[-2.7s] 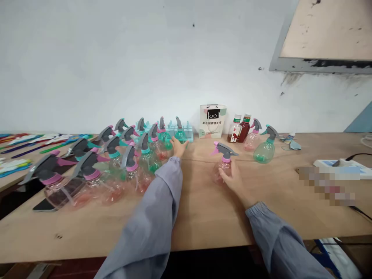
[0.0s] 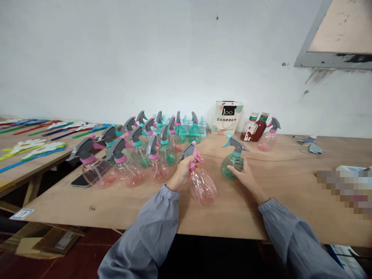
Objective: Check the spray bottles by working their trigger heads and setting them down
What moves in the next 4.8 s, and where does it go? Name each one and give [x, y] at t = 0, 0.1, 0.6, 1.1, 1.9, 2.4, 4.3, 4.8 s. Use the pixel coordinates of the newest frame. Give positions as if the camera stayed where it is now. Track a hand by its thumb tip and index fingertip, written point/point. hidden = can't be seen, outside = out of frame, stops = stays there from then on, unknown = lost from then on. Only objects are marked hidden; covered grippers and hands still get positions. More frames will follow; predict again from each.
pink spray bottle with grey trigger head: [200, 178] [200, 180] [200, 180] [199, 175] [196, 158] [192, 138] stops
green spray bottle with grey trigger head: [233, 162] [233, 162] [232, 163] [232, 162] [231, 162] [230, 163] [198, 174] [195, 180]
pink spray bottle with grey trigger head: [268, 138] [268, 138] [268, 138] [268, 138] [268, 138] [268, 138] [255, 145] [230, 160]
left hand: [198, 160]/[199, 159] [201, 161]/[203, 158] [201, 161]/[202, 158] [196, 158]/[197, 156] [200, 153]/[195, 150] [200, 135]/[190, 133] [200, 158]/[203, 152] [191, 159]/[194, 156]
right hand: [227, 166]/[234, 157] [227, 166]/[235, 157] [227, 166]/[235, 157] [226, 166]/[233, 157] [226, 166]/[233, 157] [225, 168]/[231, 158] [247, 151]/[260, 147] [224, 169]/[235, 159]

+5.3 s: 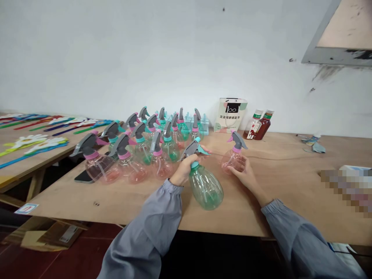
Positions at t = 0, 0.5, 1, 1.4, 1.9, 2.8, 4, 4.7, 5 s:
green spray bottle with grey trigger head: [203, 181] [203, 180] [202, 180] [193, 165] [192, 156] [196, 148] stops
pink spray bottle with grey trigger head: [234, 157] [233, 157] [233, 157] [232, 157] [232, 157] [232, 159] [224, 163] [225, 161] [229, 156]
left hand: [200, 158]/[202, 155] [200, 156]/[205, 156] [203, 156]/[205, 159] [198, 149]/[199, 142] [197, 143]/[193, 146] [202, 155]/[190, 144] stops
right hand: [228, 166]/[237, 156] [227, 166]/[237, 155] [227, 166]/[236, 156] [227, 167]/[236, 156] [226, 167]/[237, 153] [232, 143]/[230, 137] [226, 142]/[224, 137] [226, 142]/[222, 136] [230, 138]/[226, 134]

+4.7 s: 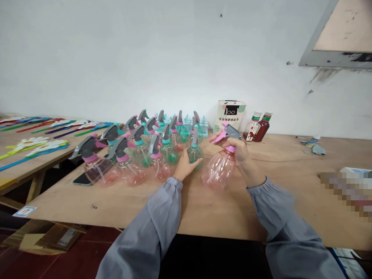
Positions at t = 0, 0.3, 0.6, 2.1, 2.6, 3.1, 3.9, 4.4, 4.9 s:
pink spray bottle with grey trigger head: [194, 128] [194, 128] [194, 128] [194, 128] [194, 128] [194, 137] [192, 162] stops
green spray bottle with grey trigger head: [195, 152] [195, 153] [195, 152] [206, 156] [229, 171] [232, 178] [219, 174] [217, 172] [220, 170]
pink spray bottle with grey trigger head: [221, 164] [227, 159] [260, 158] [270, 139] stops
left hand: [202, 159]/[192, 147] [202, 159]/[192, 147] [202, 159]/[192, 147] [209, 169]/[202, 152] [212, 161]/[205, 153] [200, 137]/[196, 133] [199, 159]/[193, 151] [199, 160]/[193, 149] [199, 159]/[194, 153]
right hand: [223, 144]/[219, 139] [228, 140]/[224, 136] [261, 139]/[261, 135] [250, 147]/[256, 144] [226, 153]/[223, 146] [226, 155]/[222, 151] [219, 153]/[217, 149] [217, 153]/[210, 146] unknown

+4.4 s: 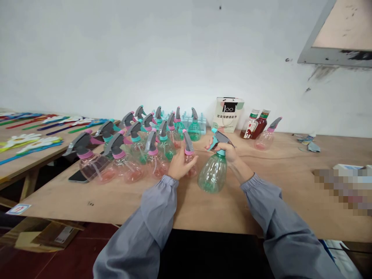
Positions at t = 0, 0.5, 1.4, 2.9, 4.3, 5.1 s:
pink spray bottle with grey trigger head: [189, 159] [189, 159] [189, 159] [192, 159] [238, 174] [224, 169]
green spray bottle with grey trigger head: [214, 168] [217, 166] [222, 162] [283, 147] stops
green spray bottle with grey trigger head: [195, 127] [195, 127] [195, 127] [195, 127] [196, 127] [192, 159]
left hand: [197, 157]/[191, 146] [196, 156]/[192, 150] [197, 157]/[192, 149] [199, 158]/[193, 152] [201, 126]/[195, 120] [193, 160]/[189, 152]

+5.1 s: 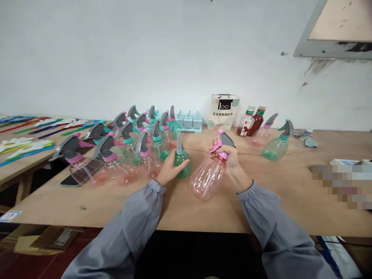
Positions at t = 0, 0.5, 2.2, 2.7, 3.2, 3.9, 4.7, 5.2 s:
pink spray bottle with grey trigger head: [210, 172] [212, 174] hidden [296, 159] stops
green spray bottle with grey trigger head: [182, 160] [182, 162] [182, 162] [183, 162] [183, 161] [199, 166] [210, 170] [207, 175]
pink spray bottle with grey trigger head: [148, 161] [148, 161] [148, 161] [148, 161] [148, 161] [148, 161] [183, 160] [181, 157]
left hand: [188, 160]/[184, 152] [188, 161]/[184, 153] [188, 161]/[184, 156] [188, 161]/[185, 154] [190, 163]/[185, 153] [206, 180]/[199, 154] [186, 159]/[183, 155] [188, 162]/[179, 150]

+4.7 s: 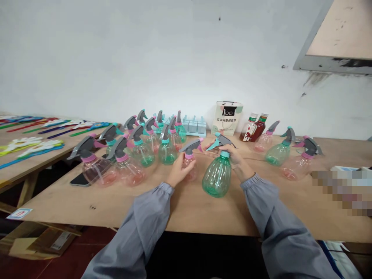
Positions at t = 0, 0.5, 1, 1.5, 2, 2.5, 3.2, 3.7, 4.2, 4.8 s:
green spray bottle with grey trigger head: [219, 172] [216, 176] [218, 178] [219, 176] [220, 175] [221, 171] [248, 156] [250, 143] [251, 142] [252, 140]
pink spray bottle with grey trigger head: [189, 163] [187, 159] [186, 159] [186, 159] [187, 159] [186, 159] [186, 159] [185, 159] [186, 159] [199, 167]
left hand: [193, 161]/[189, 157] [194, 165]/[185, 153] [193, 164]/[184, 152] [193, 165]/[184, 152] [193, 165]/[184, 152] [193, 165]/[184, 152] [193, 165]/[183, 152] [193, 165]/[183, 152] [192, 165]/[184, 152] [202, 176]/[189, 161]
right hand: [218, 148]/[213, 145] [216, 154]/[213, 150] [216, 157]/[210, 153] [218, 154]/[211, 149] [219, 154]/[214, 152] [220, 152]/[216, 150] [240, 155]/[254, 148] [244, 144]/[259, 146] unknown

